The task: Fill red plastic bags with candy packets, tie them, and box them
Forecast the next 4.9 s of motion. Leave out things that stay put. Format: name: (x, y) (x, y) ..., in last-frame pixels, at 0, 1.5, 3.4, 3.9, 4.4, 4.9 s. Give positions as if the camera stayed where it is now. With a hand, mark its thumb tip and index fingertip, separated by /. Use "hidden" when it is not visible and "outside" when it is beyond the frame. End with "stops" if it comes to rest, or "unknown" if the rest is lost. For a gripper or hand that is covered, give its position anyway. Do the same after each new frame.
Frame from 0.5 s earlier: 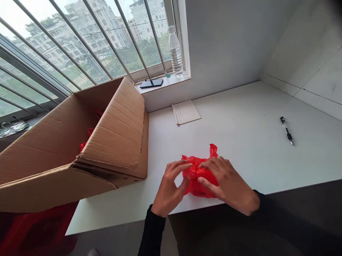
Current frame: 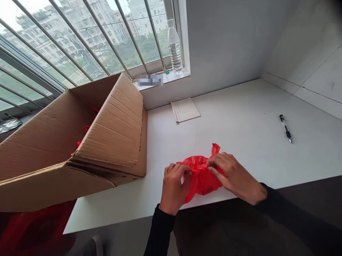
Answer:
red plastic bag of candy: (201, 176) (205, 175) (214, 163) (212, 171) (214, 172) (220, 178)
left hand: (189, 173)/(192, 174) (180, 169)/(183, 167) (228, 166)/(227, 172) (206, 152)/(210, 147) (221, 170)/(212, 162) (205, 164)/(219, 161)
right hand: (212, 167)/(209, 169) (229, 174)/(227, 177) (212, 164)/(205, 160) (217, 154)/(215, 155) (217, 151)/(205, 147) (210, 160)/(207, 167)

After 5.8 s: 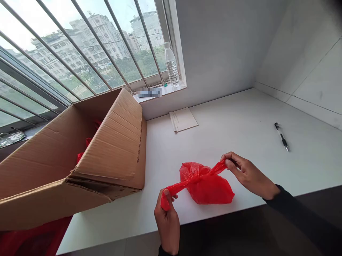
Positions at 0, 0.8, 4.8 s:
red plastic bag of candy: (207, 185) (203, 188) (87, 198)
left hand: (166, 190)/(176, 188) (186, 178)/(180, 168) (95, 182)/(98, 180)
right hand: (224, 159)/(221, 163) (206, 176)/(199, 167) (225, 224)/(212, 186)

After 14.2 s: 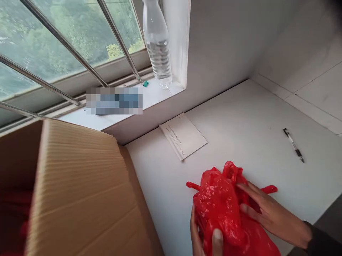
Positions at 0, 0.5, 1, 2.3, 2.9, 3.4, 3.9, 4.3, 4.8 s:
red plastic bag with long handle: (243, 191) (264, 187) (277, 201) stops
red plastic bag with loop handle: (218, 201) (223, 215) (223, 215) (247, 190) (227, 201) (222, 194) (216, 192) (205, 193) (193, 190)
small knotted red plastic bag: hidden (209, 240) (207, 244) (215, 255) outside stops
knotted red plastic bag: hidden (241, 240) (241, 240) outside hidden hidden hidden hidden hidden
left hand: (214, 229)/(195, 205) (209, 255)/(188, 232) outside/(187, 243) outside/(180, 248) (213, 232)/(194, 212) (207, 211)/(193, 194) (195, 198)/(192, 190) (164, 197)/(161, 192) (154, 195)/(154, 189)
right hand: (241, 206)/(233, 184) (261, 191)/(248, 168) outside/(259, 236) (285, 209)/(271, 191) outside (232, 188)/(217, 159) (216, 179)/(222, 176) (228, 178)/(218, 174) (209, 188)/(199, 169)

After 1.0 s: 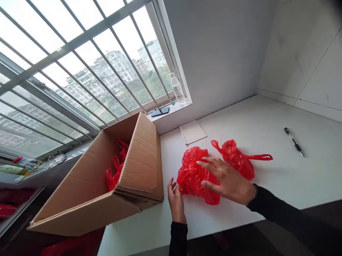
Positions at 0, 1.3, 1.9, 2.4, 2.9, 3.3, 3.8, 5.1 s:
red plastic bag with loop handle: (194, 165) (204, 144) (192, 148) (197, 153) (192, 148) (180, 140) (179, 145) (185, 149)
knotted red plastic bag: (207, 191) (199, 156) (180, 146) (180, 146) (180, 146) (180, 146) (180, 146) (200, 162)
left hand: (178, 183)/(174, 178) (174, 181)/(170, 179) (181, 158)/(176, 151) (185, 157)/(181, 150) (178, 146)/(178, 144) (165, 140)/(165, 141) (163, 145)/(164, 145) (164, 139)/(166, 139)
right hand: (207, 177)/(201, 161) (209, 142)/(205, 135) (199, 173)/(188, 165) (204, 151)/(201, 137) (193, 142)/(200, 144) (182, 124)/(186, 130) (182, 137)/(184, 135) (203, 162)/(202, 151)

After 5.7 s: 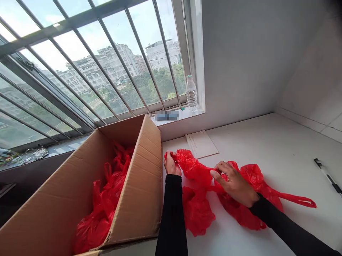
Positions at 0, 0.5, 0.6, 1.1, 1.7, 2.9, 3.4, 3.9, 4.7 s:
red plastic bag with loop handle: (192, 169) (195, 177) (197, 179) (199, 178) (202, 177) (214, 182) stops
small knotted red plastic bag: (198, 212) (198, 212) (198, 212) (198, 212) (198, 212) (198, 212) (196, 209) (202, 231) (207, 236)
knotted red plastic bag: (239, 206) (232, 200) (230, 197) (235, 192) (242, 190) (253, 204) stops
right hand: (212, 171)/(217, 180) (211, 176)/(216, 190) (213, 179)/(220, 192) (206, 183)/(205, 179) (214, 185)/(209, 174) unknown

